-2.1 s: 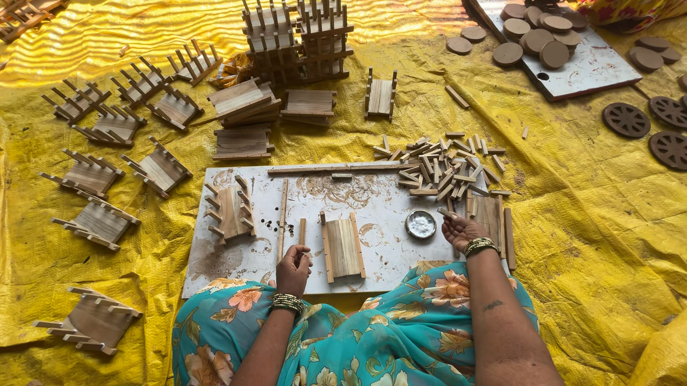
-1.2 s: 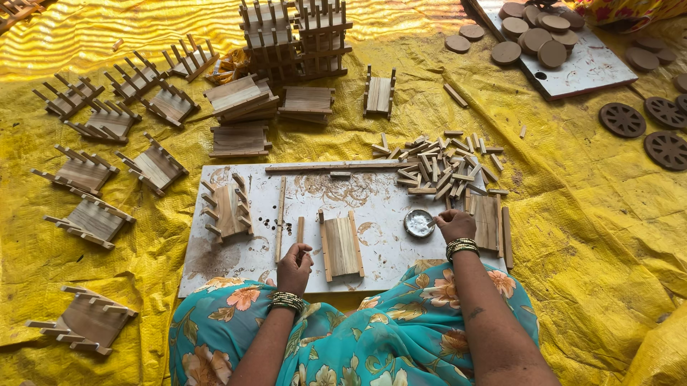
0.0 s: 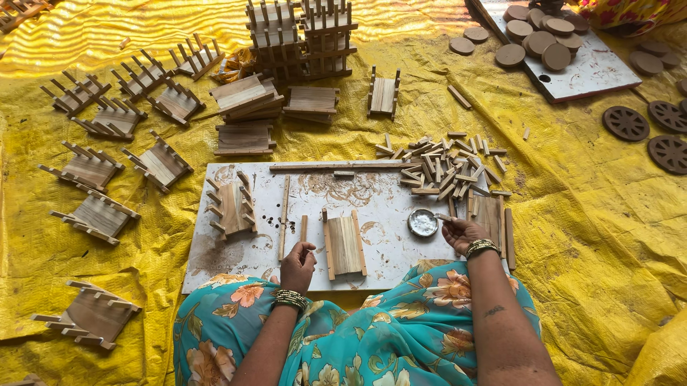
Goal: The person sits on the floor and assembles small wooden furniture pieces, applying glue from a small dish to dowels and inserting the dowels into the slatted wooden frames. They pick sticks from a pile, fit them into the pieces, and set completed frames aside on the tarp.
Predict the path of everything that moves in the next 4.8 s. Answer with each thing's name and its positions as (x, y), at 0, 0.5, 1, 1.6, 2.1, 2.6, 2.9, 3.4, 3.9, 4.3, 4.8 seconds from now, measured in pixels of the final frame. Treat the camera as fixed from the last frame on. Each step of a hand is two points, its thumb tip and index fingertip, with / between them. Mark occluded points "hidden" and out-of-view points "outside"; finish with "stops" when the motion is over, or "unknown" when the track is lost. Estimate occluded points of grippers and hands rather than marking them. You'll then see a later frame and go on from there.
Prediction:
short wooden stick: (444, 218) (446, 215) (438, 215) (352, 252) (329, 244) (323, 234) stops
left hand: (311, 253)/(314, 249) (312, 252)/(315, 248) (314, 250)/(317, 247) (359, 260)/(354, 247) (338, 246)/(336, 241) (323, 237)/(320, 231) (328, 238)/(326, 231) stops
right hand: (451, 213)/(446, 215) (449, 205)/(444, 212) (446, 202)/(443, 217) (354, 245)/(368, 250) (361, 246)/(362, 243) (362, 263)/(362, 238) (363, 264)/(362, 244) stops

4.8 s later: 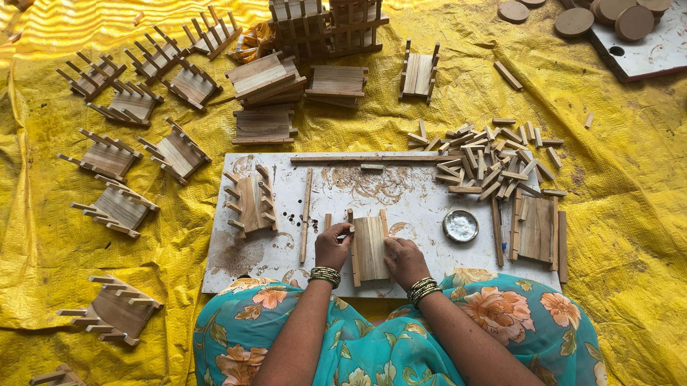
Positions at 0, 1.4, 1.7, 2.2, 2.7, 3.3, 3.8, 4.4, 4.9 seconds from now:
short wooden stick: hidden hidden hidden hidden hidden hidden (489, 202) (471, 210) (454, 215)
left hand: (351, 234)/(352, 226) (351, 235)/(352, 226) (352, 236)/(353, 226) (353, 237)/(353, 225) (347, 242)/(335, 218) (307, 247)/(304, 239) (314, 243)/(314, 234) (320, 245)/(320, 238) (321, 248)/(323, 241)
right hand: (388, 259)/(386, 239) (388, 259)/(387, 240) (388, 259)/(387, 240) (388, 260)/(387, 240) (400, 244)/(399, 231) (507, 207)/(516, 194) (495, 199)/(494, 191) (474, 207)/(482, 199) (452, 216)/(453, 208)

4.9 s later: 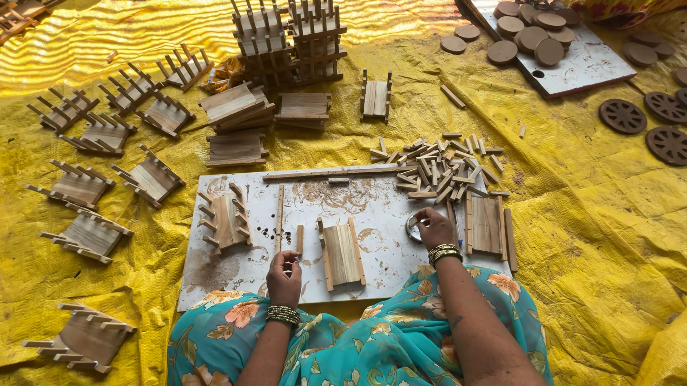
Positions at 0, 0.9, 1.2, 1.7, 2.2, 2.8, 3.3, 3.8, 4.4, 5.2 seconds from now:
short wooden stick: (419, 223) (422, 218) (436, 224) (431, 213) (427, 222) (425, 227) (439, 218) (432, 216) (412, 217) (355, 241)
left hand: (296, 262)/(297, 255) (297, 263)/(297, 257) (298, 261)/(298, 256) (299, 261)/(299, 255) (300, 263)/(301, 256) (303, 263)/(304, 255) (302, 262)/(303, 255) (307, 258)/(308, 253) (316, 253)/(314, 249) (360, 245)/(358, 229)
right hand: (417, 224)/(417, 216) (428, 209)/(427, 202) (438, 216)/(431, 217) (439, 208)/(437, 214) (426, 219)/(432, 218) (423, 226)/(427, 222) (445, 213)/(438, 215) (437, 205)/(429, 213) (424, 212)/(417, 218) (358, 233)/(360, 231)

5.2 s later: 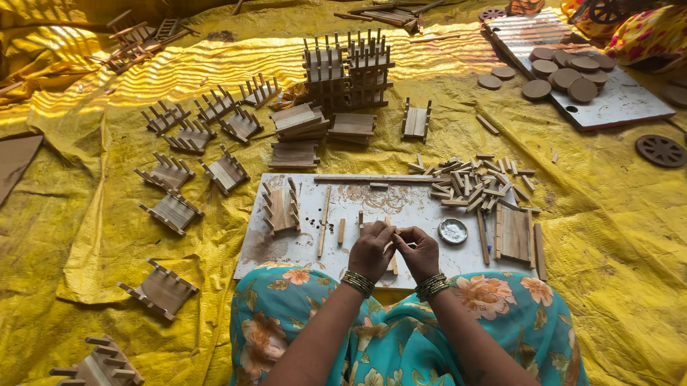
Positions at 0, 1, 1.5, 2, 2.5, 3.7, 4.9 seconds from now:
short wooden stick: (391, 242) (355, 245) (359, 247) stops
left hand: (395, 245)/(394, 230) (356, 254)/(358, 246) (357, 259)/(360, 251) stops
right hand: (393, 236)/(395, 235) (399, 277)/(397, 262) (392, 285)/(388, 269) (396, 285)/(389, 272) stops

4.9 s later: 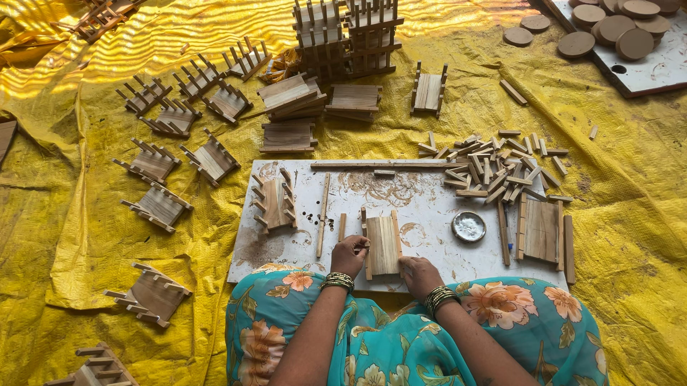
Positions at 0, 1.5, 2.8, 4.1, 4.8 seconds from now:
left hand: (366, 250)/(369, 240) (341, 249)/(342, 240) (354, 271)/(356, 263) (364, 269)/(366, 264) (364, 269)/(367, 264)
right hand: (405, 273)/(401, 259) (492, 217)/(497, 190) (480, 215)/(483, 207) (484, 221)/(482, 214) (495, 220)/(496, 213)

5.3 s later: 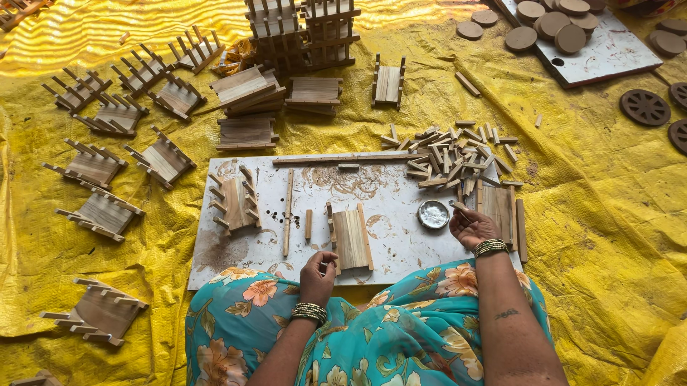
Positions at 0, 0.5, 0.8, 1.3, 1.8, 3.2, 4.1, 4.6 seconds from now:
short wooden stick: (460, 207) (438, 217) (436, 219) (437, 219) (458, 216) (333, 242) (333, 251) (333, 251)
left hand: (332, 263)/(335, 257) (332, 264)/(335, 258) (333, 263)/(336, 257) (332, 263)/(335, 257) (330, 262)/(334, 256) (334, 246)/(333, 237) (331, 256)/(333, 248) (331, 257)/(331, 250)
right hand: (464, 205)/(459, 203) (437, 214)/(442, 211) (434, 216)/(438, 212) (441, 212)/(444, 209) (461, 208)/(454, 208) (372, 249)/(370, 235) (369, 266)/(369, 243) (368, 265)/(368, 242)

